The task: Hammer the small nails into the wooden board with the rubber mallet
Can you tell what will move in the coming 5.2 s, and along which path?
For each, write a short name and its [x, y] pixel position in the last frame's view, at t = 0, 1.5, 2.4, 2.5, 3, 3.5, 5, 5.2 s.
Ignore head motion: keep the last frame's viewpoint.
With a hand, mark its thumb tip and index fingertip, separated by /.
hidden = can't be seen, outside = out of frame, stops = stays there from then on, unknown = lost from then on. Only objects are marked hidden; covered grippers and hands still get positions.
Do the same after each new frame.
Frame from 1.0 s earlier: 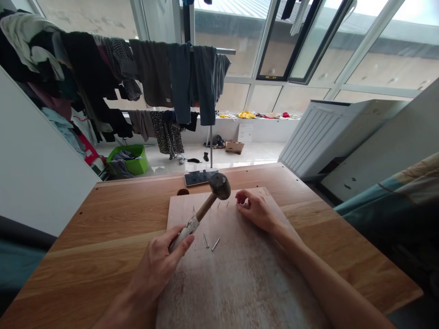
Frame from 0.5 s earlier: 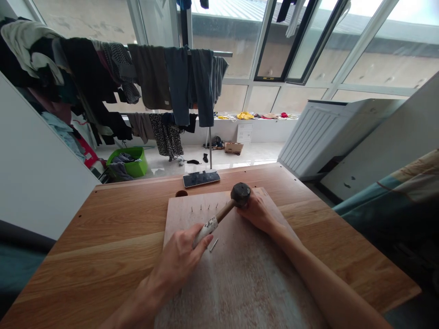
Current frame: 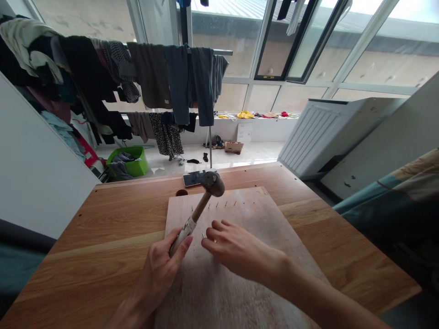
rubber mallet with white handle: [198, 212] [224, 213] [180, 213] [184, 211] [214, 209] [243, 212] [231, 260] [231, 260]
pale wooden board: [232, 265] [232, 265] [232, 265] [232, 265] [232, 265] [232, 265] [284, 235] [294, 233]
small silver nail: hidden hidden [241, 208] [256, 199] [256, 201] hidden [308, 189] [308, 189]
left hand: [191, 238]/[190, 240] [214, 233]/[210, 238] [173, 238]/[168, 245] [178, 235]/[173, 243] [209, 231]/[202, 240] [238, 228]/[235, 234] [246, 262]/[241, 242] [267, 264]/[258, 241]
right hand: [218, 247]/[210, 251] [249, 204]/[247, 189] [243, 209]/[239, 209] [257, 198]/[256, 196] [257, 201]/[255, 196] [258, 203]/[258, 188] [359, 235]/[353, 225] [363, 231]/[361, 229]

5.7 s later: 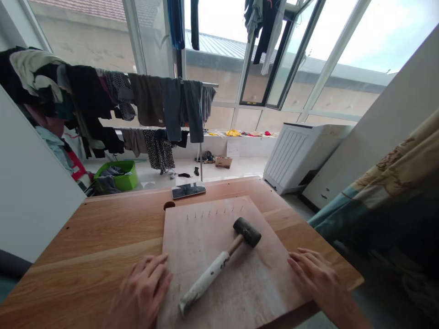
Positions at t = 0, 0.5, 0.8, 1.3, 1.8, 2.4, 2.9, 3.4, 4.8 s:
rubber mallet with white handle: [221, 262] [221, 262] [221, 262] [221, 262] [221, 262] [221, 262] [221, 262] [214, 267] [259, 258]
pale wooden board: [225, 259] [204, 264] stops
small silver nail: [209, 214] [209, 214] [209, 214] [209, 214] [196, 219] [218, 249] stops
small silver nail: [195, 217] [195, 217] [187, 214] hidden hidden hidden hidden hidden hidden
small silver nail: [187, 218] [180, 218] hidden hidden hidden [201, 240] stops
left hand: [170, 276]/[170, 270] [178, 218]/[180, 216] [183, 219]/[188, 215] [191, 215]/[196, 213] [189, 220]/[196, 212] [143, 307]/[150, 279] [128, 320]/[128, 297] [164, 302]/[174, 283] [212, 237]/[212, 242]
right hand: [290, 262]/[288, 257] [227, 209]/[221, 206] [218, 211]/[218, 216] [205, 211]/[206, 216] [197, 223]/[190, 221] [270, 259]/[265, 244] [217, 264]/[219, 269] [202, 268]/[204, 256] [239, 241]/[240, 233]

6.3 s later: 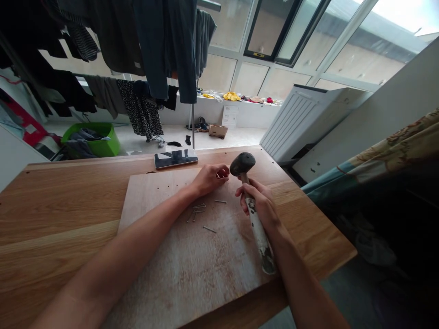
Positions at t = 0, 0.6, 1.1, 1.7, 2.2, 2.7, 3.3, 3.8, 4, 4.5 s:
rubber mallet with white handle: [251, 203] [248, 209] [251, 207] [247, 208] [244, 208] [240, 208] [244, 208] [243, 207] [244, 204] [224, 209]
small silver nail: [220, 202] [220, 202] [219, 190] [218, 177] [217, 178] [216, 178] [214, 181] [214, 181] [214, 181] hidden
left hand: [227, 179]/[230, 177] [225, 180]/[229, 172] [218, 204]/[216, 202] [218, 179]/[221, 176] [217, 179]/[219, 177] [218, 180]/[220, 167] [199, 215]/[196, 214] [207, 178]/[207, 177] [205, 180]/[207, 178] [204, 181]/[207, 173]
right hand: [243, 183]/[238, 181] [236, 188]/[235, 191] [242, 184]/[240, 187] [238, 186]/[234, 185] [234, 187]/[231, 189] [231, 189]/[226, 192] [234, 187]/[229, 184] [234, 185]/[229, 182] [230, 181]/[227, 182] [213, 190]/[212, 193]

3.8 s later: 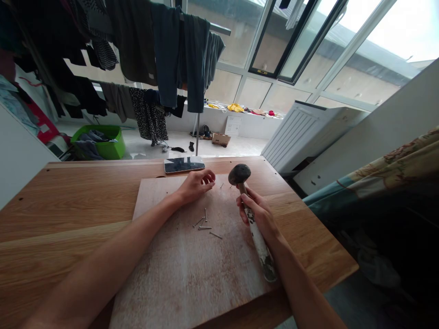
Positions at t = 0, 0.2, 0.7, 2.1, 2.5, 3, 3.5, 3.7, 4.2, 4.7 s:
rubber mallet with white handle: [250, 214] [251, 211] [231, 215] [234, 215] [231, 215] [228, 221] [232, 215] stops
small silver nail: [205, 214] [205, 214] [205, 214] [203, 185] [202, 187] stops
small silver nail: [198, 222] [198, 222] [198, 222] [198, 222] [198, 222] [198, 222] [198, 222] [198, 221] [198, 218] [192, 189]
left hand: [215, 184]/[215, 183] [213, 186]/[214, 185] [212, 187]/[215, 180] [205, 187]/[205, 184] [203, 189]/[206, 187] [202, 189]/[205, 184] [201, 215]/[197, 210] [200, 225]/[197, 223] [191, 219]/[190, 218] [188, 192]/[189, 194]
right hand: [242, 193]/[236, 190] [239, 189]/[235, 190] [223, 196]/[221, 199] [226, 193]/[222, 195] [223, 194]/[219, 198] [217, 199]/[213, 202] [225, 194]/[220, 198] [225, 194]/[221, 198] [226, 193]/[220, 192] [225, 194]/[219, 191]

